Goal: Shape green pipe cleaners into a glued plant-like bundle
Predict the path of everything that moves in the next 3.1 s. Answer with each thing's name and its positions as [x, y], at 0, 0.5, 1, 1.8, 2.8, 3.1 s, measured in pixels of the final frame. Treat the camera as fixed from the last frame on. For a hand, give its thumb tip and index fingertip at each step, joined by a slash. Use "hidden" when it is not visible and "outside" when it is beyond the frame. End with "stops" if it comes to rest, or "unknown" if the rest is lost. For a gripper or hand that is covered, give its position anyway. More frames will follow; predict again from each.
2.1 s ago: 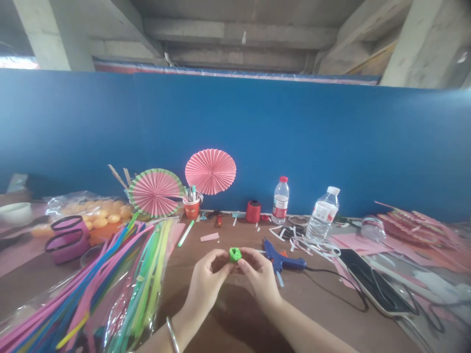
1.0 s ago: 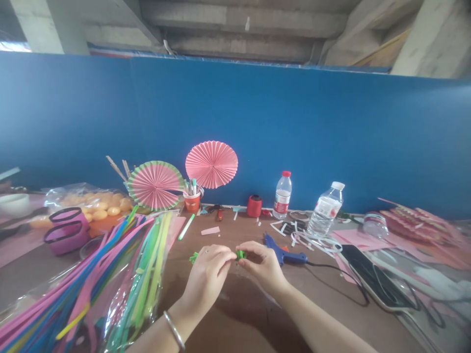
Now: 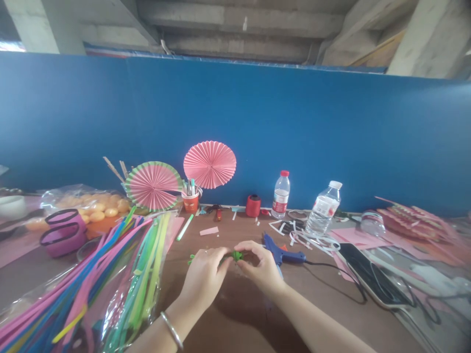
green pipe cleaner bundle with coiled head: [235, 256] [235, 256] [236, 257] [220, 268] [222, 272] [227, 270]
left hand: [229, 259]/[232, 256] [226, 260]/[232, 256] [227, 261]/[234, 259] [224, 246]/[225, 237] [219, 243]/[226, 242] [228, 246]/[228, 239]
right hand: [241, 262]/[237, 252] [238, 262]/[236, 251] [237, 266]/[235, 251] [246, 253]/[243, 240] [237, 263]/[232, 258] [223, 284]/[226, 285]

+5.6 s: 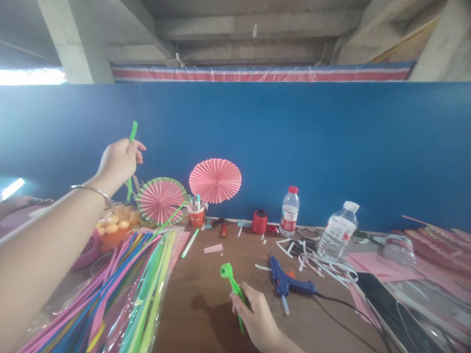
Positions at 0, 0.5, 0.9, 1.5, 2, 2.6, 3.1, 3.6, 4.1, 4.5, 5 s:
green pipe cleaner bundle with coiled head: [235, 288] [243, 283] [250, 294] [250, 288] [250, 292] [251, 291] [252, 292] [253, 293] [255, 301] [256, 307] [255, 303]
long green pipe cleaner: [130, 172] [185, 305] [184, 297] [181, 299] [183, 293] [183, 293] [185, 292] [188, 286] [180, 287] [188, 278] [226, 247]
left hand: [134, 145]/[139, 153] [223, 255]/[231, 255] [225, 275]/[231, 286] [240, 272]/[242, 276] [238, 275]/[242, 281] [238, 275]/[243, 279] [239, 277]/[243, 284] [243, 278]/[249, 285] [242, 274]/[246, 278] [240, 273]/[246, 286] [244, 272]/[248, 277]
right hand: [236, 295]/[234, 306] [242, 288]/[237, 282] [248, 279]/[245, 268] [248, 278]/[249, 274] [248, 280]/[250, 265] [249, 279]/[251, 265] [252, 276]/[251, 268] [255, 277]/[254, 272] [260, 275]/[259, 270] stops

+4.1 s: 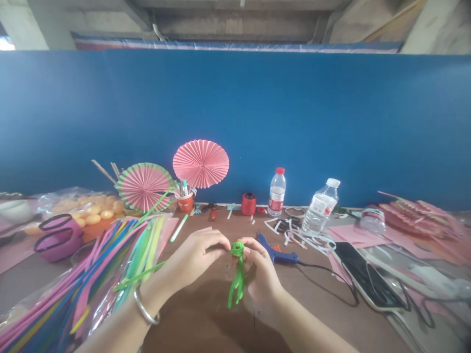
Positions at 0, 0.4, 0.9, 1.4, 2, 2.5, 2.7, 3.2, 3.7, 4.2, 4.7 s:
long green pipe cleaner: [160, 267] [169, 257] [209, 227] [215, 229] [217, 236] [223, 236] [223, 234] [240, 230] [247, 232] [256, 236] [285, 247]
left hand: [225, 250]/[230, 253] [224, 249]/[230, 260] [228, 248]/[232, 252] [224, 251]/[229, 256] [223, 256]/[229, 262] [226, 257]/[227, 259] [228, 253]/[225, 249] [228, 253]/[228, 247] [229, 255]/[227, 245] [228, 256]/[231, 243] [230, 254]/[233, 245]
right hand: [243, 250]/[243, 245] [241, 250]/[240, 247] [242, 248]/[241, 247] [238, 249]/[238, 247] [233, 255]/[232, 253] [233, 255]/[234, 252] [236, 254]/[236, 249] [235, 256]/[235, 249] [237, 256]/[242, 248] [235, 256]/[237, 242] [237, 253]/[239, 247]

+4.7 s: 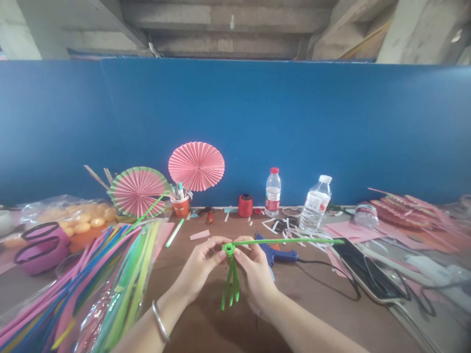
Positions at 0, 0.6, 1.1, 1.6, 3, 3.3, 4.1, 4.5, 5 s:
green pipe cleaner bundle with coiled head: [231, 274] [231, 270] [225, 264] [221, 251] [216, 255] [218, 264] [229, 261] [228, 258] [228, 257]
long green pipe cleaner: [283, 241] [289, 255] [297, 286] [288, 280] [294, 260] [271, 229] [282, 244] [283, 246] [292, 260]
left hand: [228, 251]/[231, 242] [227, 249]/[229, 240] [229, 250]/[229, 235] [224, 249]/[226, 237] [223, 257]/[228, 248] [229, 268]/[235, 264] [234, 266]/[235, 257] [232, 262]/[232, 258] [232, 260]/[232, 255]
right hand: [235, 250]/[237, 245] [236, 249]/[238, 245] [237, 253]/[235, 249] [239, 251]/[230, 244] [233, 262]/[230, 267] [231, 261]/[240, 260] [235, 252]/[245, 257] [235, 250]/[242, 257] [238, 250]/[238, 253]

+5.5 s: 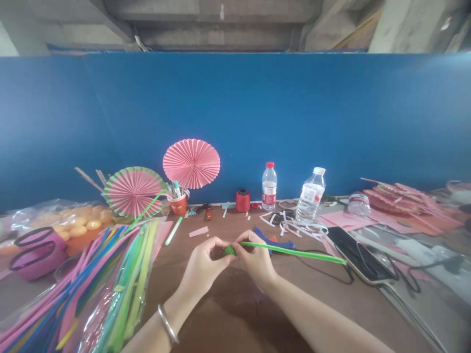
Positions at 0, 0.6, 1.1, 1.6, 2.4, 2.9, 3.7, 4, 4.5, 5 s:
green pipe cleaner bundle with coiled head: [227, 252] [220, 256] [218, 248] [216, 253] [227, 256] [229, 254] [222, 251] stops
long green pipe cleaner: [290, 252] [275, 239] [278, 274] [270, 240] [256, 224] [272, 234] [275, 248] [269, 247] [273, 241] [274, 247]
left hand: [232, 255]/[231, 252] [228, 256]/[231, 251] [221, 250]/[224, 245] [221, 254]/[226, 246] [233, 258]/[235, 253] [232, 258]/[232, 254] [227, 253]/[228, 249] [226, 256]/[230, 249] [224, 256]/[229, 249] [226, 254]/[229, 244]
right hand: [236, 244]/[238, 247] [233, 244]/[240, 250] [235, 249]/[228, 247] [229, 249]/[232, 256] [230, 246]/[238, 247] [234, 243]/[243, 251] [237, 245]/[235, 247] [235, 248]/[234, 251] [236, 245]/[236, 248] [235, 244]/[232, 244]

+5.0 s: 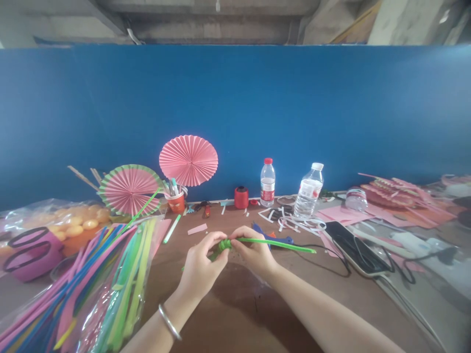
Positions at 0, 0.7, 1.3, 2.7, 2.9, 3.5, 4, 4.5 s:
green pipe cleaner bundle with coiled head: [218, 250] [218, 252] [218, 252] [215, 250] [213, 250] [215, 252] [210, 267] [218, 264]
long green pipe cleaner: [273, 243] [277, 259] [272, 240] [268, 274] [268, 275] [257, 219] [250, 213] [189, 204]
left hand: [224, 251]/[228, 241] [223, 253]/[229, 244] [223, 252]/[228, 244] [223, 251]/[227, 243] [221, 250]/[226, 242] [221, 250]/[227, 242] [223, 245]/[223, 241] [211, 235]/[214, 231]
right hand: [234, 241]/[231, 241] [232, 245]/[232, 248] [232, 245]/[235, 252] [235, 246]/[227, 244] [234, 249]/[225, 244] [233, 241]/[234, 255] [229, 238]/[227, 237] [225, 252]/[222, 237]

